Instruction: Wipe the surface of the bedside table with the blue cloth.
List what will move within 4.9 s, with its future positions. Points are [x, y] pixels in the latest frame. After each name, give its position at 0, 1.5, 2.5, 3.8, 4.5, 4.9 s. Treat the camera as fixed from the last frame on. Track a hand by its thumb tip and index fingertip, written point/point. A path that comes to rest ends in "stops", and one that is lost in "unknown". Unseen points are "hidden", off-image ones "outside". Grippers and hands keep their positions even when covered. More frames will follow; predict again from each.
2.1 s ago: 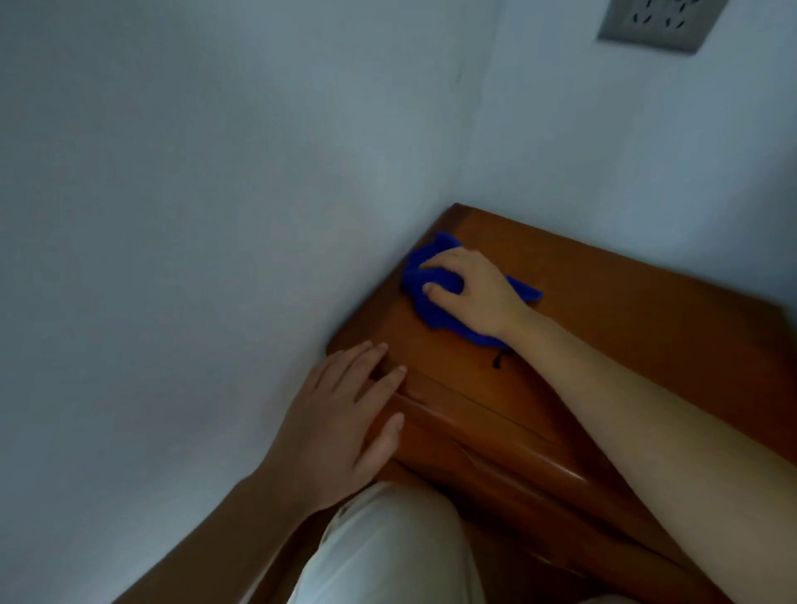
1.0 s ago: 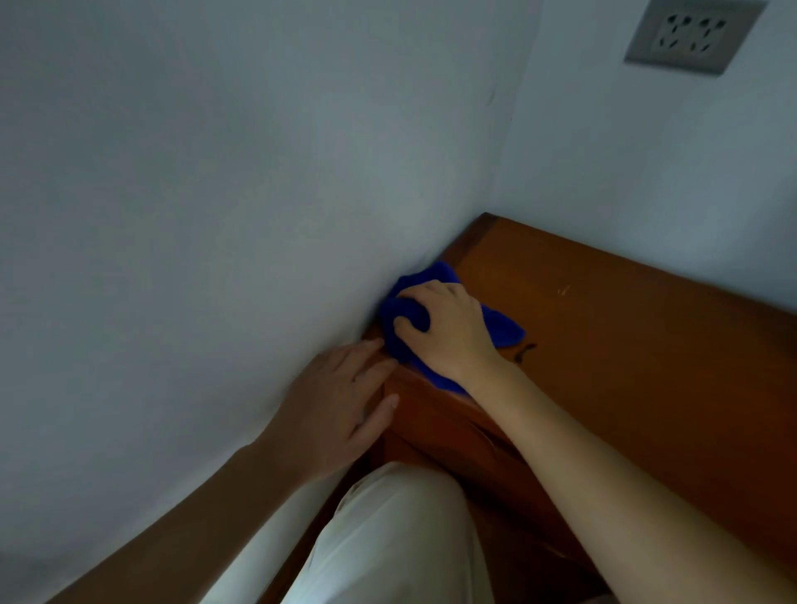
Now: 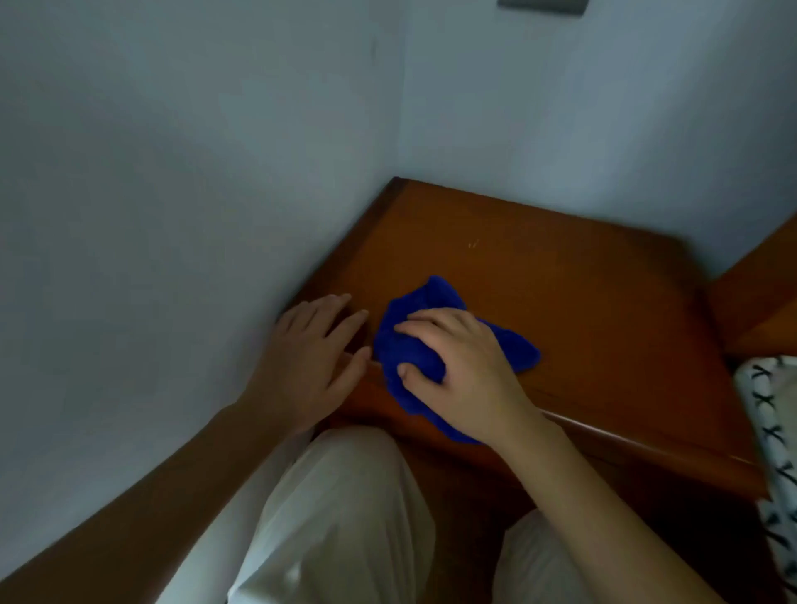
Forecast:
blue cloth: [436, 355] [666, 367] [598, 246] [476, 251] [491, 221] [396, 219]
left hand: [362, 350]/[358, 322] [475, 322]/[467, 299] [476, 319]/[467, 300] [473, 323]/[465, 301] [397, 306]/[396, 288] [395, 307]/[394, 288]
right hand: [402, 362]/[398, 329] [637, 338]/[650, 315] [571, 222]/[586, 217] [449, 244]/[450, 227] [463, 203]/[475, 194] [368, 216]/[371, 202]

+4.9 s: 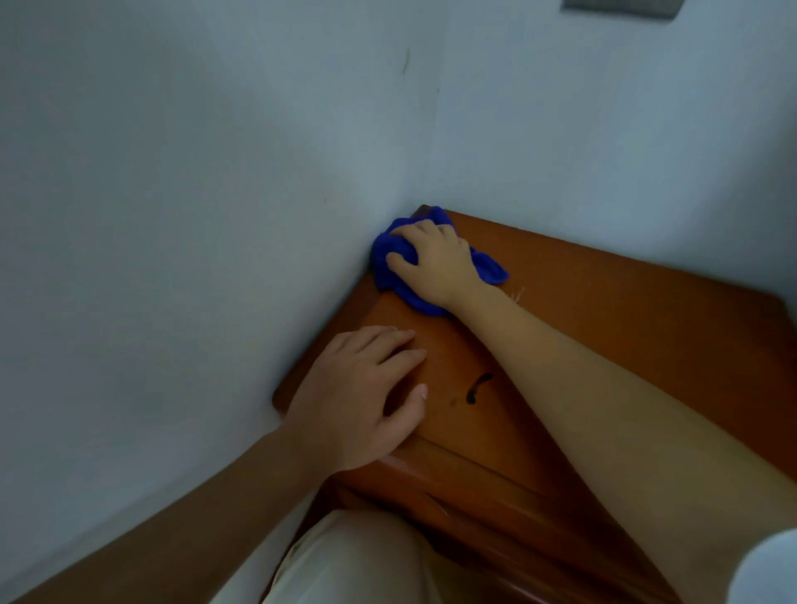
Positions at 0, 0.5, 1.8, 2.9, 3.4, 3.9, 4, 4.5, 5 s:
blue cloth: [423, 259] [658, 349] [584, 440] [606, 361] [706, 495] [718, 498] [708, 496] [706, 489] outside
left hand: [420, 386]/[420, 355] [423, 391]/[420, 360] [423, 386]/[420, 358] [422, 388]/[421, 359] [445, 395]/[422, 364] [658, 491]/[637, 436] [653, 499]/[632, 438] [640, 475]/[637, 438] outside
right hand: [390, 255]/[394, 237] [621, 327]/[627, 303] [538, 424]/[534, 379] [567, 339]/[573, 312] [677, 485]/[698, 414] [718, 520]/[751, 427] [707, 516]/[752, 422] [673, 501]/[722, 428] outside

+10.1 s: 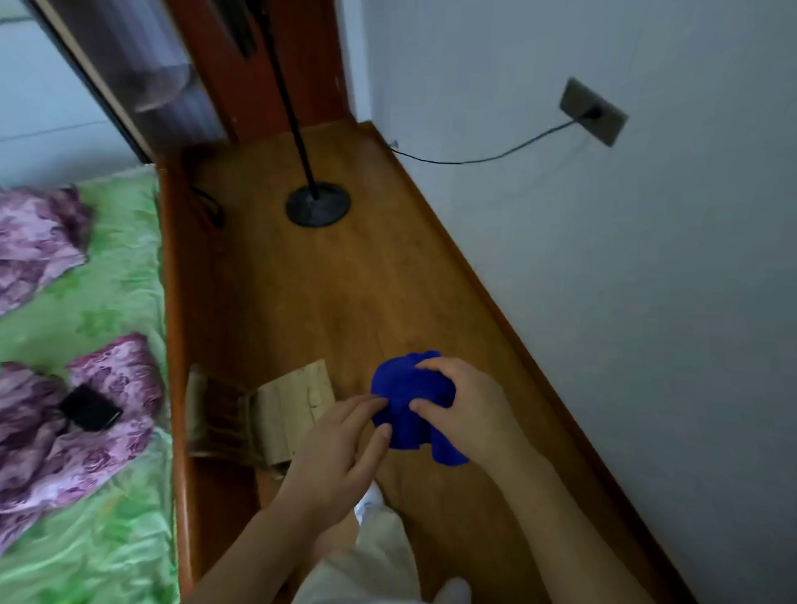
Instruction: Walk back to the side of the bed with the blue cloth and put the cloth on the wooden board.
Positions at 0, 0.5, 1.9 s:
blue cloth: [417, 402] [251, 307] [293, 415]
left hand: [387, 424]/[392, 397] [218, 315]/[232, 311] [295, 420]/[296, 429]
right hand: [410, 400]/[414, 362] [248, 307]/[245, 280] [297, 415]/[285, 418]

